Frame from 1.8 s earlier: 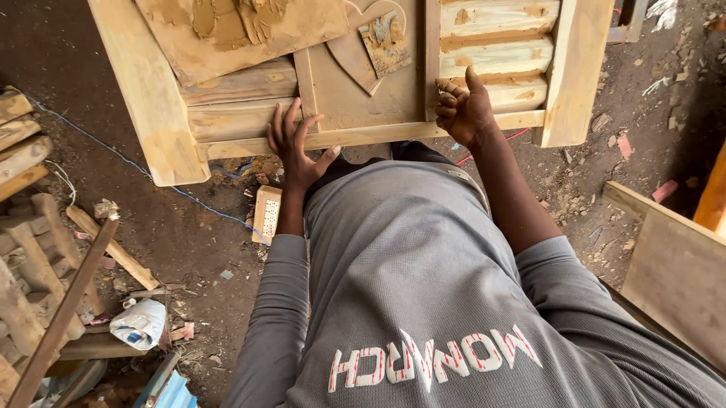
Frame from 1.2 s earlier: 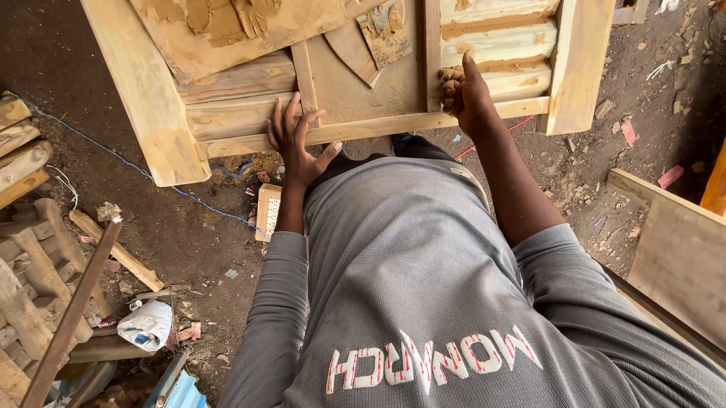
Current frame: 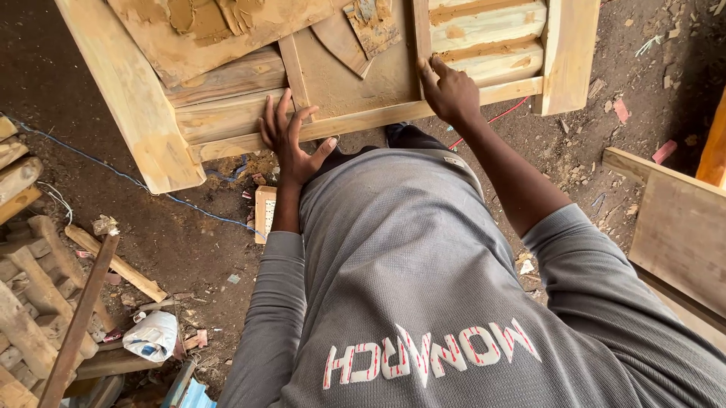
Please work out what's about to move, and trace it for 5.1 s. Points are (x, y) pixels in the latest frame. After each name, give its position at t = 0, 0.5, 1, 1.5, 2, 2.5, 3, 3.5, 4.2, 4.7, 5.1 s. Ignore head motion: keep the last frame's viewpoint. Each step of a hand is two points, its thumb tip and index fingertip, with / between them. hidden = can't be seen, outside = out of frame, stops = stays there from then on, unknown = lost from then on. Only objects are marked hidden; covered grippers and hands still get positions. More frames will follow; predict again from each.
left hand: (338, 141)/(317, 114) (338, 142)/(317, 113) (336, 141)/(315, 115) (336, 139)/(315, 115) (341, 138)/(320, 116) (269, 214)/(244, 231) (358, 240)/(345, 250) (346, 235)/(337, 247) (352, 235)/(349, 238) (319, 209)/(317, 204) (283, 177)/(284, 176)
right hand: (424, 64)/(436, 61) (423, 79)/(428, 50) (459, 55)/(437, 70) (458, 63)/(443, 96) (481, 107)/(454, 69) (474, 78)/(433, 64) (463, 54)/(425, 48) (457, 90)/(417, 68) (467, 52)/(448, 29) (503, 41)/(463, 45) (477, 71)/(499, 43)

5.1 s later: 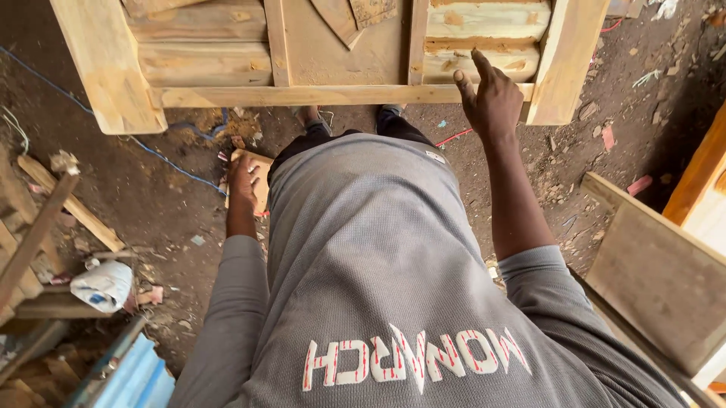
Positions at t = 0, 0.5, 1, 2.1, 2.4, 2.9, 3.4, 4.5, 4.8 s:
left hand: (243, 152)/(245, 151) (255, 159)/(262, 163) (251, 164)/(254, 167) (260, 148)/(270, 147) (264, 141)/(272, 151) (248, 123)/(250, 129) (247, 138)/(250, 141) (238, 155)/(240, 154) (187, 102)/(150, 104)
right hand: (452, 73)/(478, 48) (444, 52)/(445, 29) (428, 57)/(425, 20) (422, 25)/(438, 25) (420, 15)/(429, 14) (431, 8)/(434, 4) (443, 66)/(425, 18) (424, 14)/outside outside

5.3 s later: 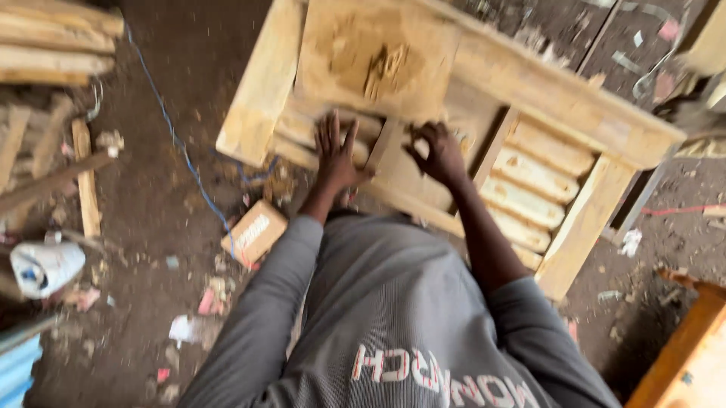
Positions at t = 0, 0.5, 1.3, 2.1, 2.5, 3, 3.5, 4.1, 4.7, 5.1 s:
left hand: (374, 174)/(353, 119) (373, 177)/(358, 118) (374, 179)/(359, 119) (375, 179)/(361, 117) (382, 180)/(372, 118) (386, 180)/(376, 119) (391, 184)/(378, 126) stops
right hand: (404, 148)/(413, 137) (407, 89)/(413, 62) (411, 79)/(411, 51) (427, 84)/(421, 73) (528, 216)/(529, 206) (545, 255)/(545, 244) (547, 260)/(547, 249) (507, 238)/(503, 234) (480, 247)/(482, 228) (483, 240)/(487, 229)

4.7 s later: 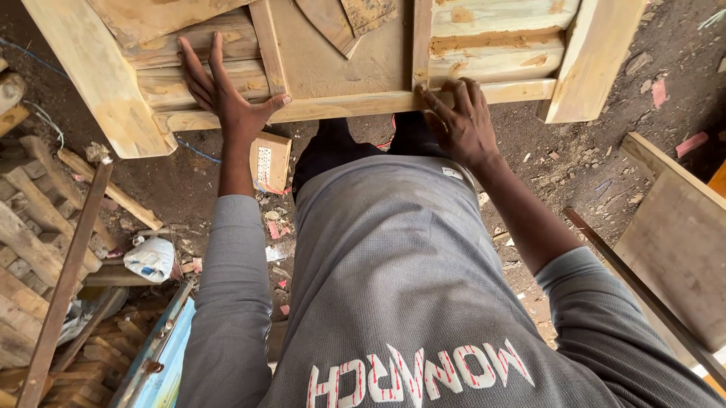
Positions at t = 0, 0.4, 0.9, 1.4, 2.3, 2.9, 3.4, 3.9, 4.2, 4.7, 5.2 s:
left hand: (291, 100)/(216, 40) (292, 97)/(213, 38) (286, 95)/(210, 35) (283, 93)/(209, 35) (285, 92)/(205, 40) (287, 92)/(207, 36) (217, 145)/(163, 150) (284, 235)/(272, 250) (291, 212)/(272, 219) (296, 198)/(300, 210) (288, 197)/(292, 196)
right hand: (429, 114)/(422, 89) (423, 110)/(427, 88) (404, 119)/(413, 85) (401, 116)/(411, 105) (414, 107)/(420, 91) (438, 39)/(427, 22) outside outside outside outside outside

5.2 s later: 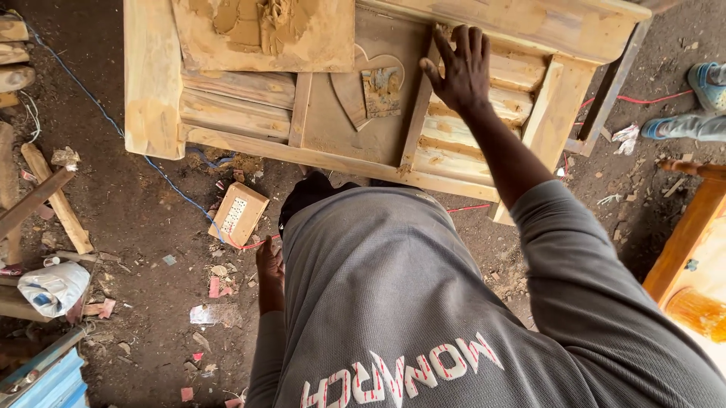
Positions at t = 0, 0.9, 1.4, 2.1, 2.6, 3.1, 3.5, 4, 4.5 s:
left hand: (269, 229)/(269, 234) (270, 248)/(270, 251) (264, 240)/(268, 244) (268, 233)/(278, 234) (251, 220)/(253, 220) (228, 138)/(219, 133) (249, 90)/(247, 78) (258, 69)/(269, 59) (248, 58)/(261, 52)
right hand: (423, 62)/(440, 30) (438, 74)/(442, 30) (440, 60)/(454, 25) (475, 46)/(488, 34) (467, 115)/(470, 114) (460, 125)/(459, 129) (464, 129)/(459, 131) (461, 139)/(455, 143) (462, 141)/(454, 142)

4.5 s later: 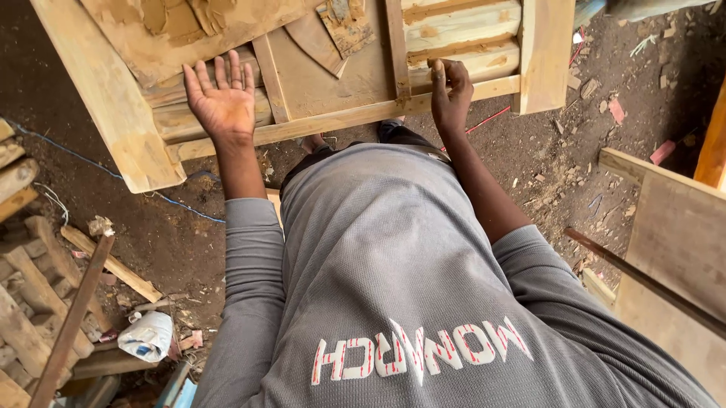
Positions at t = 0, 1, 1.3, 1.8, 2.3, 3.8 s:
left hand: (183, 71)/(198, 58) (148, 78)/(169, 50) (174, 94)/(190, 72) (188, 98)/(203, 82) (200, 117)/(211, 108) (271, 128)/(246, 113)
right hand: (438, 65)/(431, 70) (438, 64)/(431, 69) (440, 61)/(432, 66) (447, 56)/(439, 68) outside outside

